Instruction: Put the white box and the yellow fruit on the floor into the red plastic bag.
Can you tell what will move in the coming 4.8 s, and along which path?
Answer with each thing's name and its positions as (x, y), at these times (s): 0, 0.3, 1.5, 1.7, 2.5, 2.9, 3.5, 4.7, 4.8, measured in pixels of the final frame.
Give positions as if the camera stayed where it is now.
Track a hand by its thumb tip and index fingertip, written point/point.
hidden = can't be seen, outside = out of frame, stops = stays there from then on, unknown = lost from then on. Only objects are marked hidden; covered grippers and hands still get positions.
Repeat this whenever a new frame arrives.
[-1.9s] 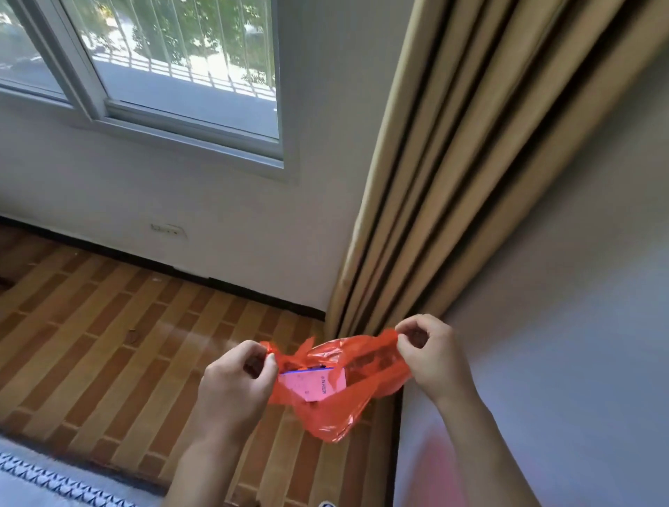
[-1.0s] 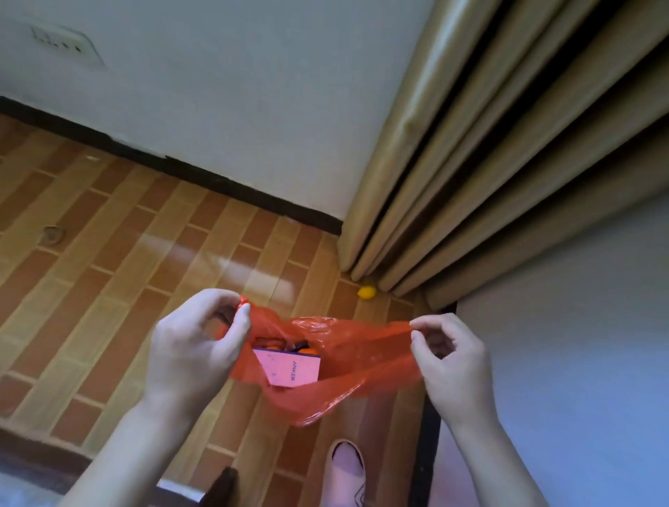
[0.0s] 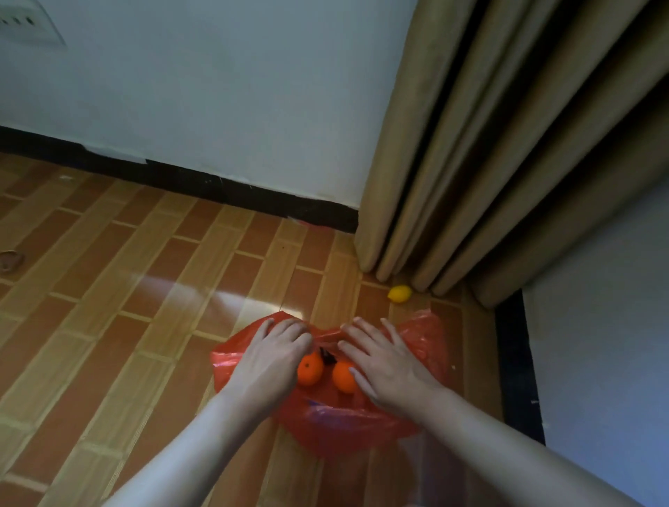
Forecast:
red plastic bag: (334, 389) (338, 394) (339, 390) (337, 385) (346, 383) (348, 381) (349, 385) (356, 385) (357, 385)
yellow lemon: (399, 294) (399, 294) (399, 294) (399, 294) (399, 294) (395, 300) (377, 333) (348, 394) (348, 394)
left hand: (293, 350)/(309, 350) (310, 376)/(322, 350) (329, 425)/(319, 359) (310, 422)/(320, 361) (352, 383)/(339, 339) (341, 389)/(332, 349) (324, 404)/(320, 366) (344, 387)/(336, 374) (348, 386)/(341, 372)
right hand: (350, 368)/(343, 344) (355, 387)/(348, 348) (356, 351)/(336, 339) (368, 347)/(349, 332) (393, 313)/(390, 287) (405, 308)/(393, 289) (380, 348)/(375, 321) (383, 363)/(389, 340) (378, 363)/(385, 339)

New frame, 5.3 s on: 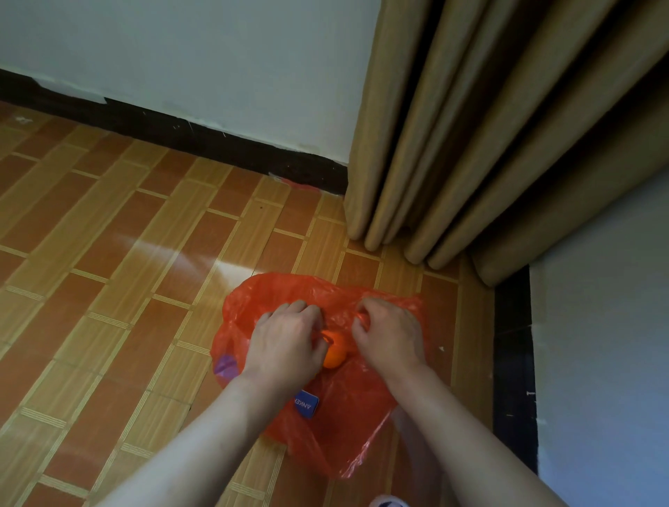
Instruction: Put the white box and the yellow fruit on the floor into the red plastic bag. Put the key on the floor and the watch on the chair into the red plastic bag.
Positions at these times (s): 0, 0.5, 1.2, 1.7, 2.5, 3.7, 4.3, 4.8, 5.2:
red plastic bag: (324, 366) (340, 332) hidden hidden hidden hidden hidden hidden hidden
right hand: (356, 314)/(358, 309) (437, 290)/(442, 298) unknown

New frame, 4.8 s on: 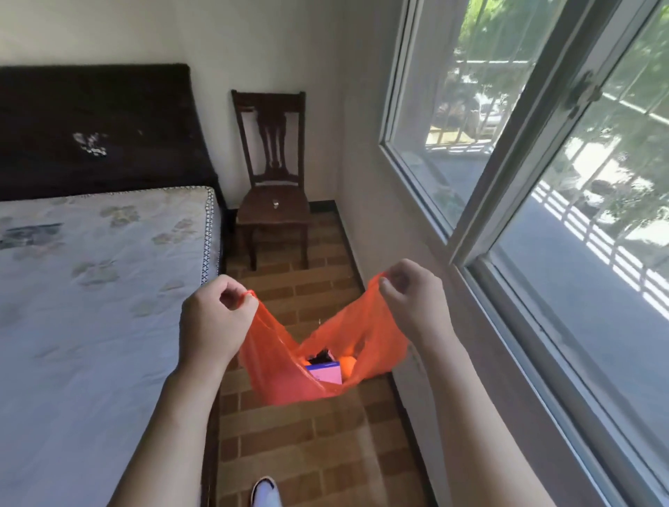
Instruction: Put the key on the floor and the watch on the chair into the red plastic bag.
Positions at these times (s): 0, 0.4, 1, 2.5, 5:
red plastic bag: (322, 358) (255, 327) (227, 268) (236, 363) (299, 415)
left hand: (248, 298)/(247, 301) (199, 267)/(196, 266) (176, 250)/(175, 250) (185, 353)/(181, 354) (281, 425)/(294, 408)
right hand: (385, 281)/(385, 283) (317, 257)/(313, 256) (274, 228)/(271, 229) (292, 313)/(290, 313) (311, 419)/(313, 394)

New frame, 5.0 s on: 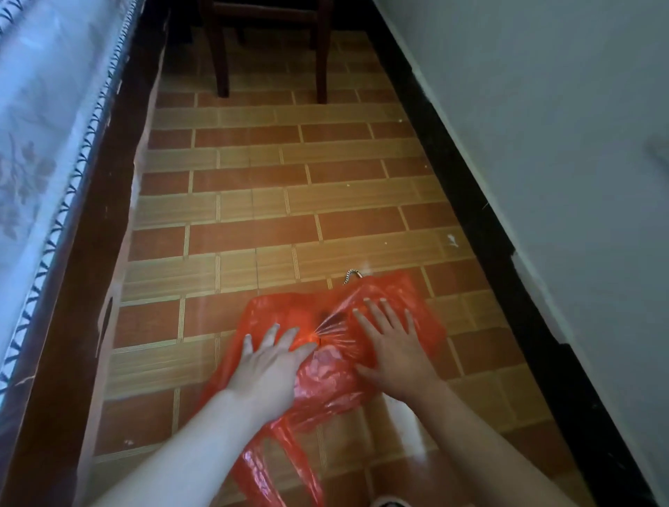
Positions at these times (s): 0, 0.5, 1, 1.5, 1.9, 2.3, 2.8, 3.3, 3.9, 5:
red plastic bag: (324, 350) (318, 355) (326, 361) (353, 395) (337, 386) (334, 370) (330, 357) (331, 349) (336, 365) (333, 353)
left hand: (277, 374)/(310, 332) (258, 366)/(296, 315) (256, 374)/(288, 321) (288, 375)/(315, 324) (301, 392)/(307, 327) (257, 374)/(303, 320) (266, 352)/(300, 318) (299, 319)/(288, 281) (299, 341)/(302, 317) (298, 321)/(304, 293)
right hand: (352, 361)/(357, 305) (307, 404)/(300, 340) (327, 386)/(310, 355) (365, 497)/(345, 452) (336, 418)/(325, 386) (382, 328)/(365, 308) (380, 335)/(367, 282) (371, 302)/(345, 280) (392, 337)/(374, 313) (379, 270)/(376, 266)

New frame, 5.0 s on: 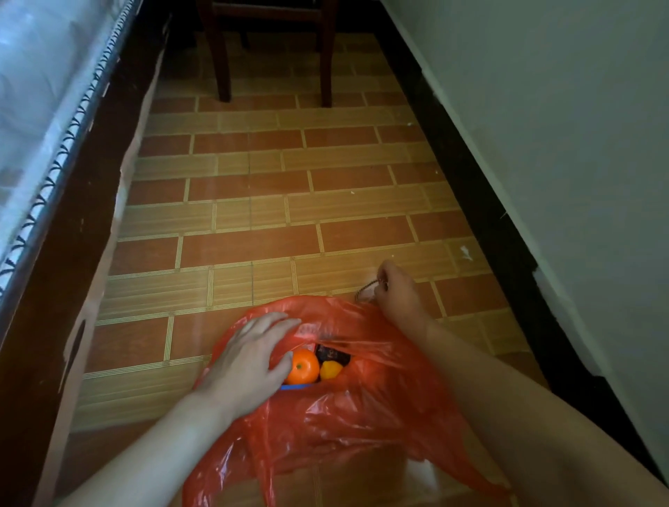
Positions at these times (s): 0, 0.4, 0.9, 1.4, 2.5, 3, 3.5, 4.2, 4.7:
red plastic bag: (329, 387) (340, 391) (332, 394) (327, 388) (328, 379) (312, 380) (302, 380) (429, 452) hidden
metal bead chain loop: (367, 291) (370, 310) (338, 348) (327, 357) (329, 352) (329, 352) (329, 352) hidden hidden
left hand: (290, 350)/(298, 316) (357, 343)/(349, 293) (331, 353)/(334, 334) (291, 362)/(295, 340) (304, 411)/(286, 380) unknown
right hand: (383, 288)/(380, 283) (390, 309)/(377, 296) (344, 365)/(339, 333) (343, 363)/(338, 355) (424, 386)/(440, 345) (411, 365)/(399, 356) (361, 339)/(354, 335) outside/(623, 347) unknown

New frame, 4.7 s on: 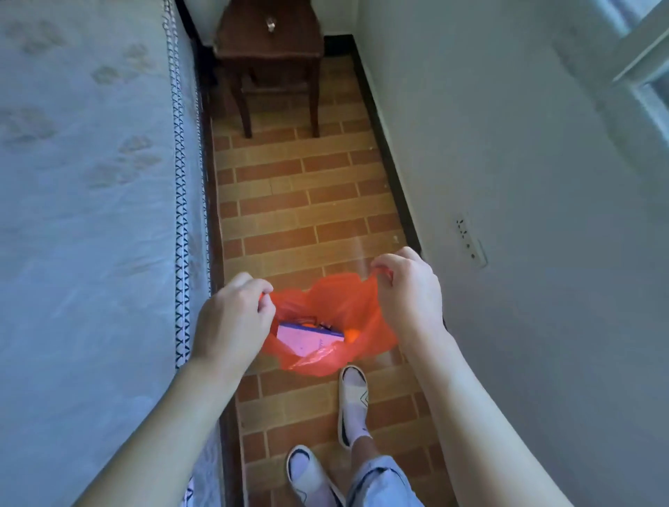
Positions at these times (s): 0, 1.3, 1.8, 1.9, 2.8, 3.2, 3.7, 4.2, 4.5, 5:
red plastic bag: (326, 324) (568, 54) outside outside outside outside outside outside outside outside

